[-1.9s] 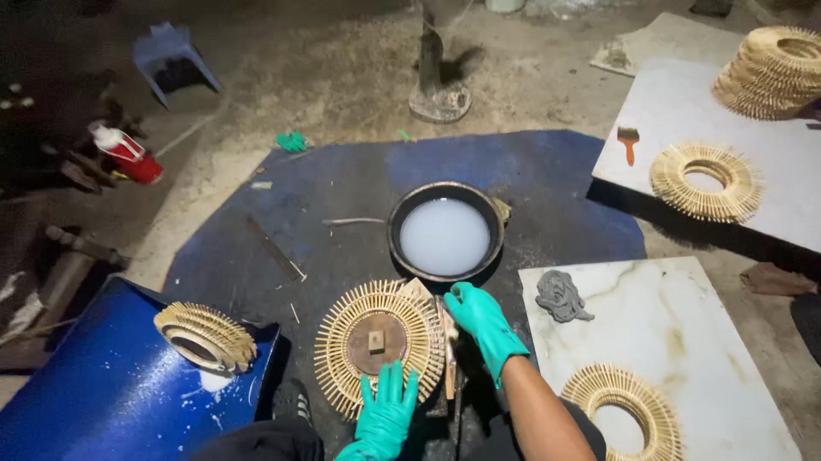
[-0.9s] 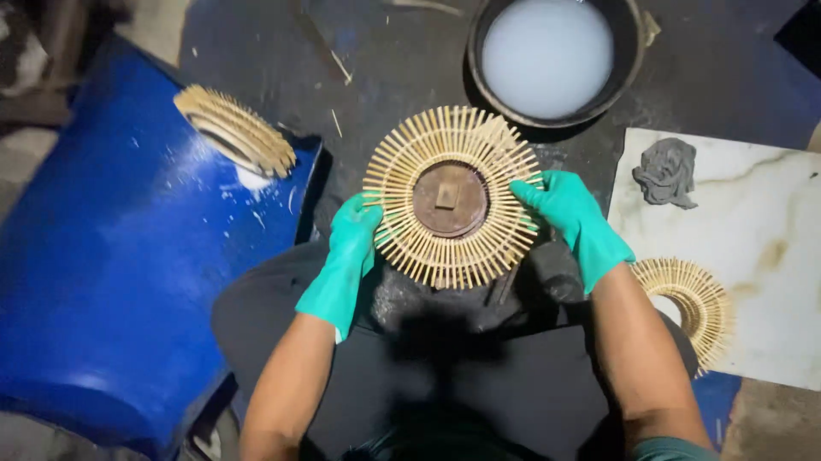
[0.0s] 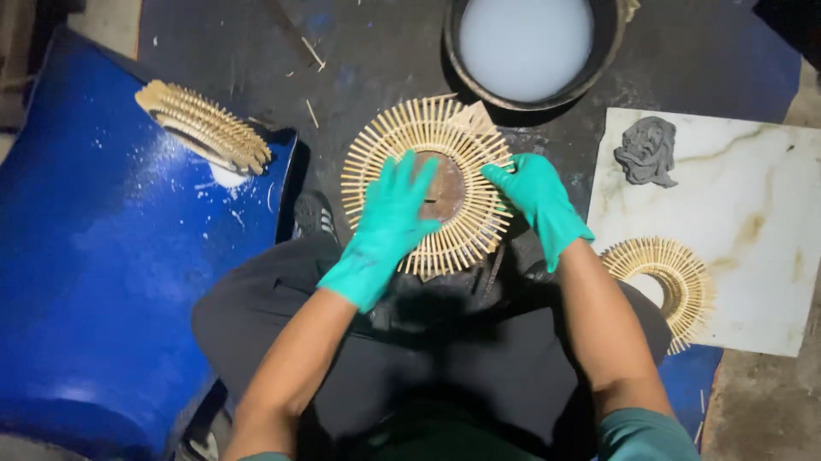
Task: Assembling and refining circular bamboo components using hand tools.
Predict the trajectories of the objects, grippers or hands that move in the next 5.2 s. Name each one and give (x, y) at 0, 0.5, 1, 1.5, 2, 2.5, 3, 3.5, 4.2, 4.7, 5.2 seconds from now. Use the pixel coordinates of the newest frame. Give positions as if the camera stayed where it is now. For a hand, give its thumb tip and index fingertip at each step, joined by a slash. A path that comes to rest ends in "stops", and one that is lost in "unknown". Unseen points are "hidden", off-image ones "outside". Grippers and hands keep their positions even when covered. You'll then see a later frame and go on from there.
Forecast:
spoked bamboo ring with wooden centre disc: (430, 187) (439, 202) (410, 207) (419, 226) (435, 233) (441, 231) (464, 256) (442, 227) (444, 227) (443, 228) (447, 222)
long dark metal blade: (495, 266) (495, 266) (495, 266) (495, 266) (526, 232) (518, 247) (743, 255) (585, 229) (556, 228) (553, 241) (595, 372)
flat bamboo stick: (519, 270) (519, 270) (519, 270) (519, 270) (516, 274) (512, 279) (509, 283) (539, 250) (518, 258) (517, 270) (489, 313)
left hand: (435, 229)/(431, 162) (446, 240)/(442, 184) (408, 215)/(408, 187) (342, 195)/(350, 199) (401, 232)/(373, 186) (437, 263)/(429, 204) (478, 236)/(479, 235) (458, 263)/(430, 199) (448, 267)/(445, 203) (442, 268)/(448, 206) (444, 269)/(451, 211)
right hand: (487, 172)/(497, 182) (515, 184)/(530, 196) (522, 179)/(517, 172) (492, 205)/(484, 219) (533, 222)/(537, 222) (494, 260)/(495, 269) (638, 313)/(638, 281) (555, 255)/(563, 260) (536, 264)/(549, 268) (533, 274)/(542, 276) (526, 314)/(523, 298)

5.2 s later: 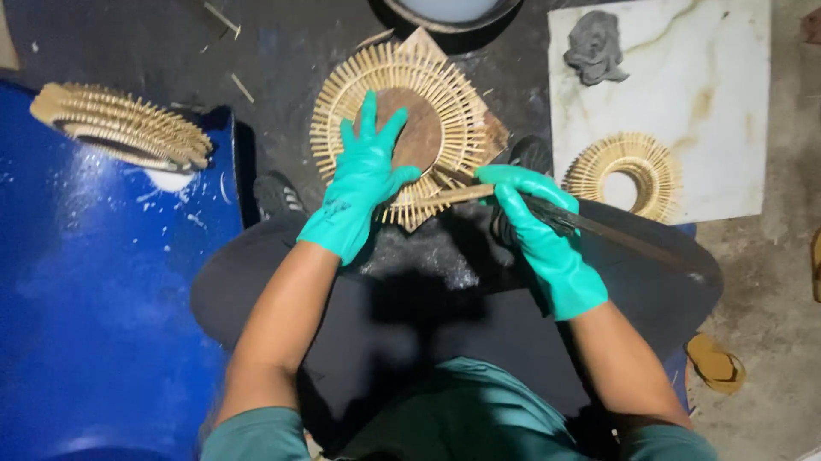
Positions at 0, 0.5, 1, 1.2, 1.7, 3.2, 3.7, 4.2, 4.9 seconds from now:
long dark metal blade: (577, 222) (556, 226) (564, 188) (568, 133) (590, 166) (612, 139) (606, 169) (549, 123) (540, 218)
flat bamboo stick: (459, 196) (449, 198) (489, 173) (492, 159) (482, 172) (488, 155) (480, 162) (474, 151) (488, 220)
right hand: (498, 190)/(492, 174) (487, 191)/(481, 176) (513, 175)/(513, 168) (520, 160)/(533, 163) (507, 164)/(504, 164) (516, 149)/(515, 149) (507, 155)/(511, 149) (498, 151)/(515, 148) (520, 200)/(510, 202)

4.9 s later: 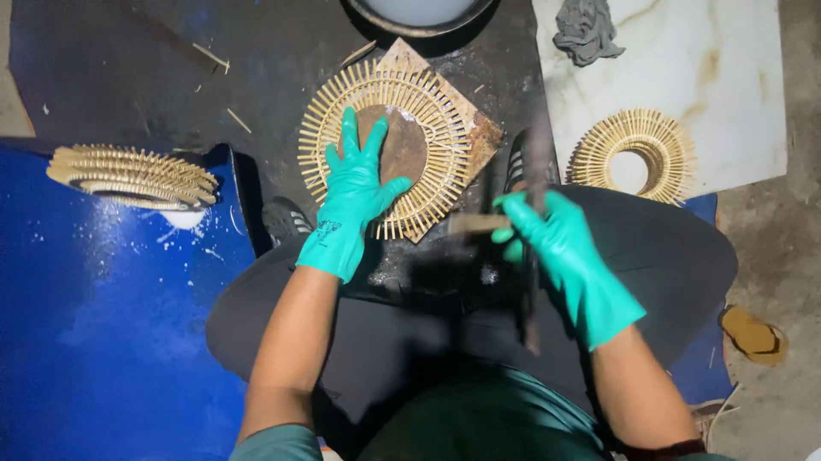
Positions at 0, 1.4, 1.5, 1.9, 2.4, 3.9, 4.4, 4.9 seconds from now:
long dark metal blade: (535, 218) (546, 108) (527, 129) (541, 218) (517, 235) (565, 112) (531, 167) (507, 254)
flat bamboo stick: (485, 223) (491, 138) (491, 139) (498, 189) (479, 222) (513, 136) (480, 152) (471, 230)
right hand: (511, 203)/(503, 204) (514, 127)/(531, 123) (504, 131)/(519, 127) (527, 152)/(504, 166) (500, 195)/(481, 205) (530, 131)/(545, 133) (507, 139)/(507, 146) (498, 220)/(474, 234)

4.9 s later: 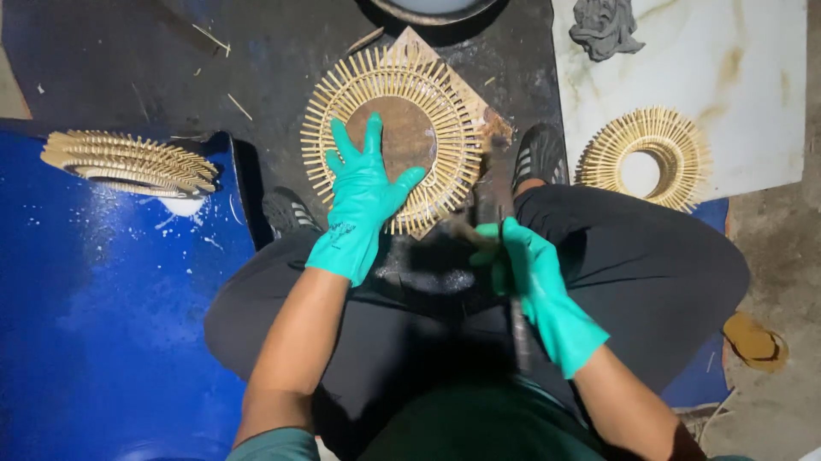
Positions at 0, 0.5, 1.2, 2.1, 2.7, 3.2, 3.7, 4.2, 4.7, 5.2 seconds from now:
spoked bamboo ring with wooden centre disc: (391, 141) (398, 146) (402, 142) (398, 148) (398, 149) (401, 154) (406, 152) (401, 158) (394, 155) (393, 158)
long dark metal blade: (511, 262) (554, 205) (528, 111) (606, 232) (570, 237) (577, 241) (585, 245) (574, 235) (567, 242) (565, 240)
flat bamboo stick: (475, 236) (506, 201) (495, 147) (465, 207) (464, 214) (476, 216) (478, 215) (483, 211) (473, 210) (474, 208)
left hand: (420, 178)/(371, 119) (414, 196)/(399, 127) (415, 192)/(386, 117) (418, 195)/(394, 127) (414, 195)/(397, 127) (410, 201)/(406, 146) (410, 204)/(401, 145) (408, 204)/(402, 143) (404, 203)/(395, 136) (396, 204)/(398, 142)
right hand: (503, 227)/(477, 240) (532, 198)/(528, 199) (509, 142)/(526, 137) (501, 207)/(495, 186) (495, 212)/(490, 199) (494, 212)/(491, 196) (496, 209)/(493, 193) (500, 209)/(497, 196) (492, 215)/(489, 195) (489, 209)/(488, 192)

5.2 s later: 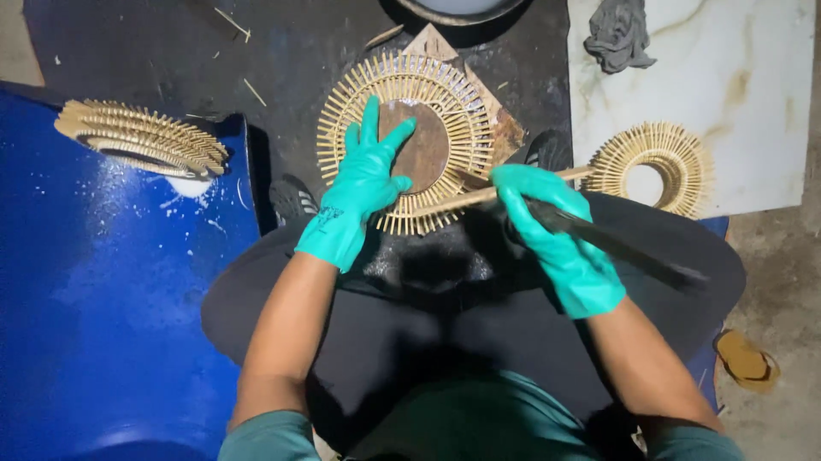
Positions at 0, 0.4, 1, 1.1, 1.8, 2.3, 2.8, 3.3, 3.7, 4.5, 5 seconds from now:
spoked bamboo ring with wooden centre disc: (405, 143) (421, 145) (426, 157) (426, 155) (436, 160) (439, 166) (416, 142) (400, 139) (398, 149) (416, 159) (425, 150)
long dark metal blade: (580, 229) (604, 79) (489, 131) (489, 131) hidden hidden hidden hidden hidden (520, 79) (637, 59)
flat bamboo stick: (490, 193) (538, 99) (509, 168) (512, 173) hidden hidden hidden hidden hidden (507, 148) (481, 158)
left hand: (404, 190)/(412, 128) (414, 178)/(407, 124) (415, 166)/(392, 141) (412, 160)/(392, 140) (426, 89)/(423, 86) (397, 88)/(381, 68) (357, 140)/(327, 120) (409, 160)/(336, 108) (403, 166)/(352, 112) (418, 159)/(389, 109) (424, 136)/(427, 130)
right hand: (504, 197)/(503, 179) (569, 83)/(575, 108) (512, 121)/(514, 143) (517, 105)/(529, 125) (443, 93)/(469, 101) (471, 76)/(491, 69) (518, 52)/(532, 75) (460, 113)/(486, 117) (485, 149)/(519, 155) (531, 126)/(536, 152) (584, 136)/(598, 112)

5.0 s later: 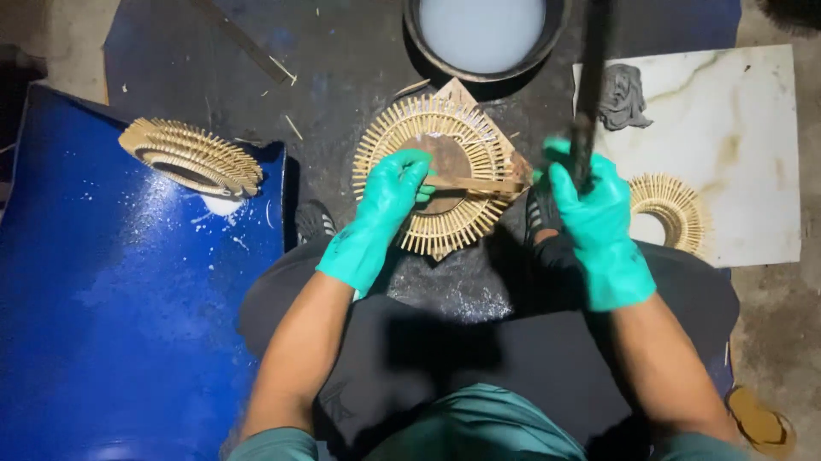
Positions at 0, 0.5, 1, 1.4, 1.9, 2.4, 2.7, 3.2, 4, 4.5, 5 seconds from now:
spoked bamboo ring with wooden centre disc: (430, 175) (430, 175) (430, 175) (413, 168) (408, 167) stops
long dark metal blade: (588, 102) (501, 156) (505, 151) (515, 150) (521, 136) (503, 141) (507, 135) (500, 134) (589, 213) (576, 211) (556, 141)
flat bamboo stick: (472, 186) (460, 196) (461, 195) (484, 182) (492, 172) (482, 176) (489, 173) (487, 172) (469, 202) (466, 203) (488, 173)
left hand: (424, 165)/(428, 161) (442, 189)/(451, 172) (439, 200)/(444, 183) (419, 210)/(398, 150) (408, 214)/(402, 154) (416, 210)/(401, 147) (412, 213)/(406, 152) (415, 212)/(413, 154) (419, 207)/(414, 151) (411, 214)/(418, 161) (420, 211)/(412, 156)
right hand: (553, 161)/(564, 143) (482, 197)/(479, 199) (489, 193)/(488, 199) (506, 180)/(522, 178) (513, 172)/(529, 181) (500, 174)/(515, 176) (511, 173)/(529, 172) (501, 170)/(516, 174) (495, 191)/(489, 178) (487, 196)/(482, 186) (515, 168)/(534, 166)

